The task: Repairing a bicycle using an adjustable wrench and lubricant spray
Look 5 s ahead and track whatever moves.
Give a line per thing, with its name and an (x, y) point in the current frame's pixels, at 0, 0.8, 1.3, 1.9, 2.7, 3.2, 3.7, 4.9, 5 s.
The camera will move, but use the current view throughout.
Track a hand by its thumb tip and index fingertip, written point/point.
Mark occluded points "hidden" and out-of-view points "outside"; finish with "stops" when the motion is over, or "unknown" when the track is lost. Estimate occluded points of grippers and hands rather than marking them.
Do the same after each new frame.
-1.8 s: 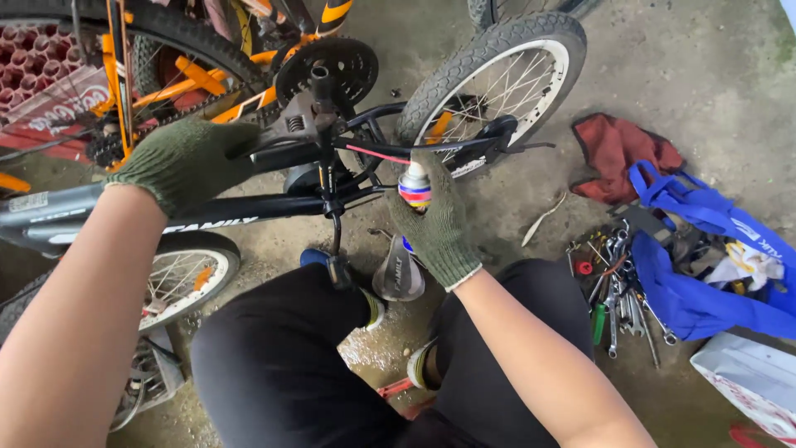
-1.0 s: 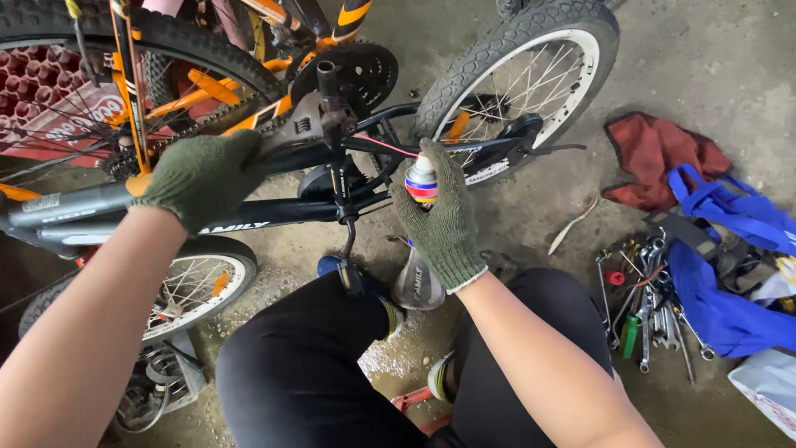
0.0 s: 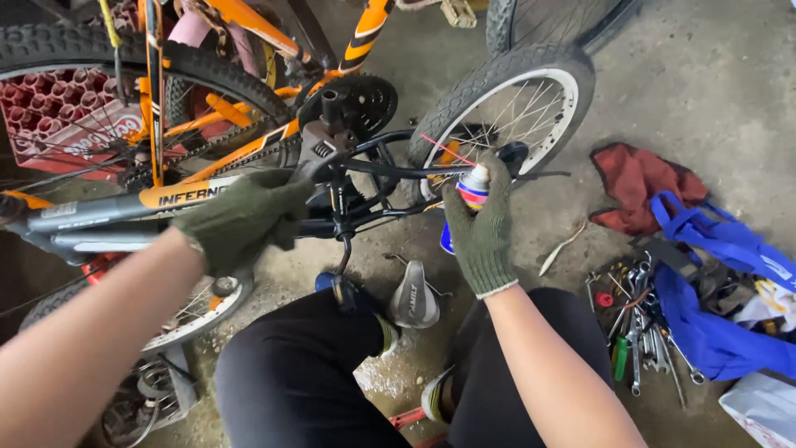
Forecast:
large adjustable wrench: (296, 180) (348, 201) (283, 187) (274, 192) (233, 149) (233, 147) (232, 146) (249, 152) (248, 155)
lubricant spray can with red straw: (470, 197) (469, 214) (438, 223) (389, 212) (393, 200) (395, 200) (397, 200) (405, 191) (407, 192)
dark metal seat post: (332, 107) (335, 107) (335, 109) (344, 103) (347, 95) stops
left hand: (326, 189)/(316, 181) (362, 180)/(355, 186) (289, 182)/(298, 172) (208, 201)/(269, 153) (186, 153)/(210, 131) (183, 151)/(209, 128) (182, 150)/(208, 127) (196, 157)/(217, 140) (202, 154)/(222, 145)
right hand: (447, 185)/(486, 158) (448, 191)/(492, 164) (426, 202)/(451, 172) (389, 202)/(408, 167) (372, 188)/(389, 156) (373, 190)/(387, 158) (376, 190)/(391, 156) (379, 176)/(406, 148) (384, 177)/(410, 144)

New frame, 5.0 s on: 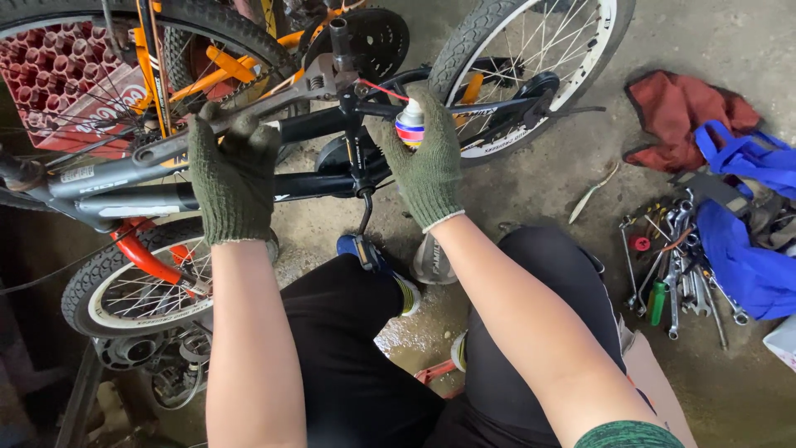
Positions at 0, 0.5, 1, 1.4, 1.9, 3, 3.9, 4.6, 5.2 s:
large adjustable wrench: (239, 115) (276, 138) (357, 140) (356, 151) (376, 155) (371, 164) (386, 209) (400, 216) (362, 215)
lubricant spray can with red straw: (409, 129) (562, 128) (541, 159) (533, 185) (519, 173) stops
black Inferno kids' bicycle: (281, 129) (281, 129) (281, 129) (281, 129) (281, 129) (250, 154) (280, 178) stops
dark metal seat post: (341, 40) (339, 35) (337, 32) (332, 39) (332, 47) (358, 72) (395, 112) stops
left hand: (189, 115)/(210, 105) (250, 142)/(250, 154) (370, 189)/(358, 160) (361, 172)/(358, 152) (376, 171)/(400, 159) (377, 157)/(398, 170) (387, 191)/(406, 221) (400, 176)/(410, 192) (383, 172)/(365, 201)
right hand: (387, 128)/(413, 88) (542, 119)/(591, 94) (530, 147)/(575, 133) (539, 172)/(566, 168) (532, 152)/(559, 157) (364, 253)/(365, 248) (426, 234)/(433, 211) (390, 310)/(400, 297) (362, 290)/(383, 271)

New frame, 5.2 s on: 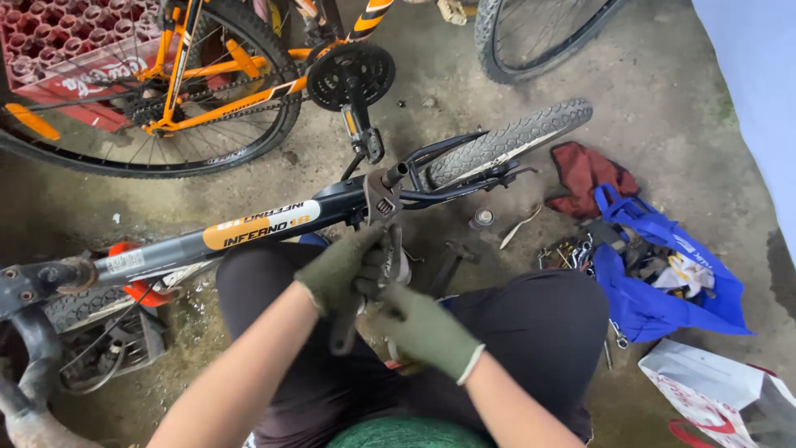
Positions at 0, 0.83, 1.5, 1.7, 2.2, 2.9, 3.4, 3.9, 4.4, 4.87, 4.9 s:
large adjustable wrench: (367, 255) (408, 260) (374, 271) (387, 267) (400, 264) (398, 267) (379, 267) (361, 272) (409, 265) (402, 270) (402, 269)
black Inferno kids' bicycle: (301, 214) (295, 219) (290, 225) (285, 224) (288, 217) (285, 222) (290, 224) (290, 222) (292, 226) stops
left hand: (387, 223)/(372, 245) (407, 231)/(413, 246) (383, 233)/(383, 241) (392, 224)/(402, 243) (407, 226)/(419, 239) (408, 221)/(417, 245) (399, 228)/(395, 252) (379, 236)/(370, 245) (416, 230)/(418, 247) (414, 243)/(427, 248) (411, 247)/(424, 252)
right hand: (369, 317)/(376, 300) (390, 185)/(385, 166) (385, 190)/(384, 172) (388, 179)/(390, 160) (394, 171)/(393, 155) (394, 177)/(394, 162) (402, 188)/(415, 164) (416, 221)/(417, 195) (399, 181)/(393, 163) (422, 235)/(426, 207) (420, 256)/(429, 228)

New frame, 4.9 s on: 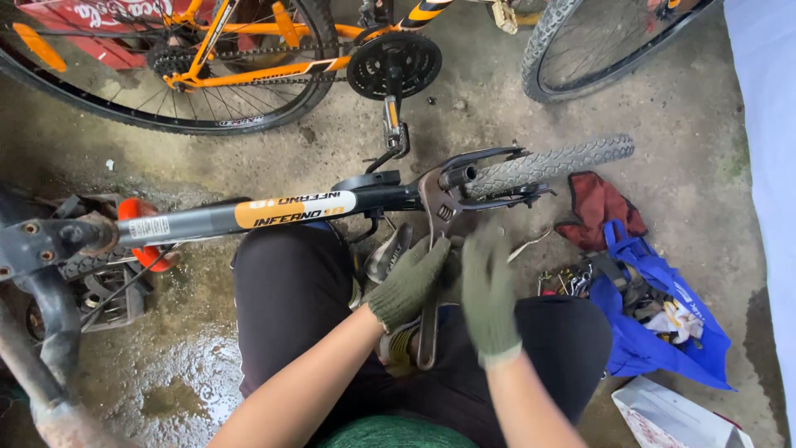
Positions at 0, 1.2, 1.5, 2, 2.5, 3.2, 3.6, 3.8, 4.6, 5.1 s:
large adjustable wrench: (437, 264) (441, 261) (467, 257) (433, 266) (470, 257) (467, 269) stops
black Inferno kids' bicycle: (336, 203) (336, 203) (336, 203) (340, 195) (343, 204) (341, 207) (343, 206) (345, 206) (353, 204) (356, 205)
dark metal seat post: (459, 174) (475, 171) (456, 173) hidden hidden (474, 176) stops
left hand: (453, 243)/(460, 250) (466, 225)/(463, 254) (463, 242)/(471, 241) (519, 171)/(511, 144) (488, 179)/(491, 161) (473, 193)/(485, 166) stops
right hand: (464, 254)/(474, 227) (422, 298)/(422, 286) (461, 302)/(461, 303) (413, 282)/(425, 278) (471, 287)/(474, 273) (452, 203)/(440, 212) (464, 201)/(450, 204) (460, 200)/(448, 206) (451, 204)/(447, 204) (448, 192)/(443, 202)

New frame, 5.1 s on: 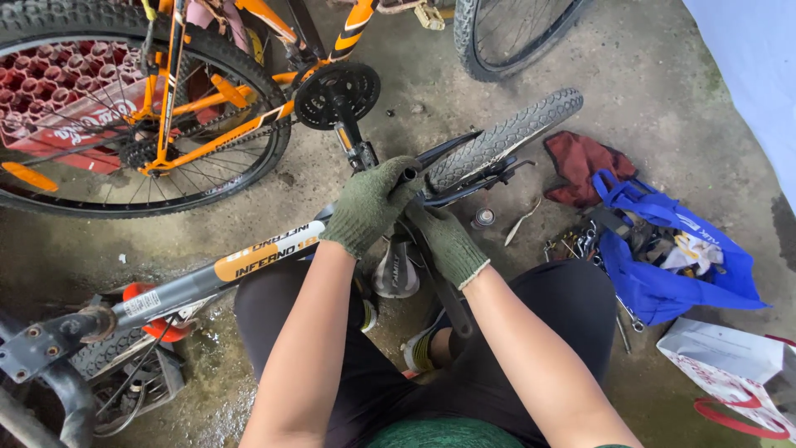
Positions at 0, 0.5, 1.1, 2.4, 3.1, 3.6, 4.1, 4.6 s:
dark metal seat post: (407, 175) (404, 175) (399, 172) (395, 175) (399, 173) (396, 167) (389, 172) (395, 177)
left hand: (417, 189)/(416, 163) (410, 195)/(403, 158) (408, 200)/(412, 217) (413, 201)/(405, 212) (420, 206)/(415, 209) (410, 198)/(404, 202) (389, 219)/(389, 212) (407, 209)/(402, 203)
right hand: (391, 198)/(398, 207) (421, 209)/(407, 217) (412, 235)/(406, 233) (407, 236)/(405, 251) (427, 234)/(422, 228) (412, 234)/(407, 238) (409, 232)/(412, 229) (413, 249)/(417, 229)

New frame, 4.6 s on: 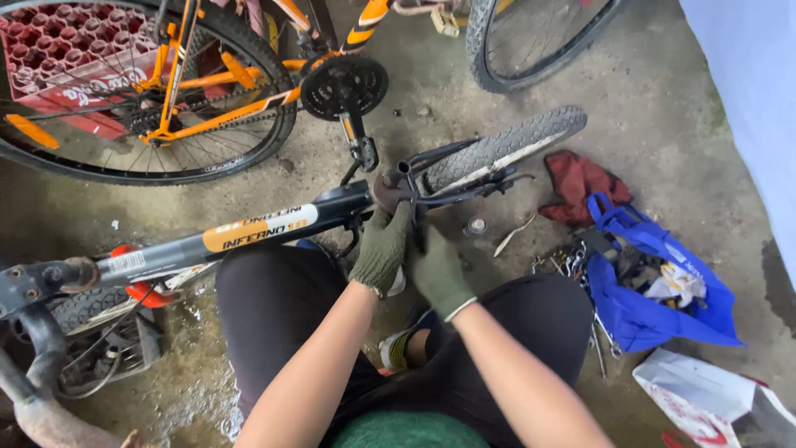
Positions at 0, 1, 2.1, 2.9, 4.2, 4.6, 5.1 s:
large adjustable wrench: (419, 246) (397, 247) (408, 245) (366, 259) (373, 254) stops
black Inferno kids' bicycle: (298, 218) (298, 218) (298, 218) (287, 220) (277, 217) (285, 213) (285, 213)
dark metal seat post: (397, 172) (404, 168) (402, 170) (387, 173) (400, 157) (419, 151) (421, 163)
left hand: (405, 204)/(401, 198) (411, 206)/(402, 211) (434, 243)/(418, 241) (376, 242)/(381, 262) (390, 245)/(396, 257) (394, 238)/(393, 261) (391, 248)/(397, 266)
right hand: (407, 243)/(413, 224) (386, 239)/(390, 228) (397, 206)/(404, 201) (382, 178)/(385, 159) (394, 162)/(398, 147) (397, 153)/(393, 147) (397, 159)/(390, 159)

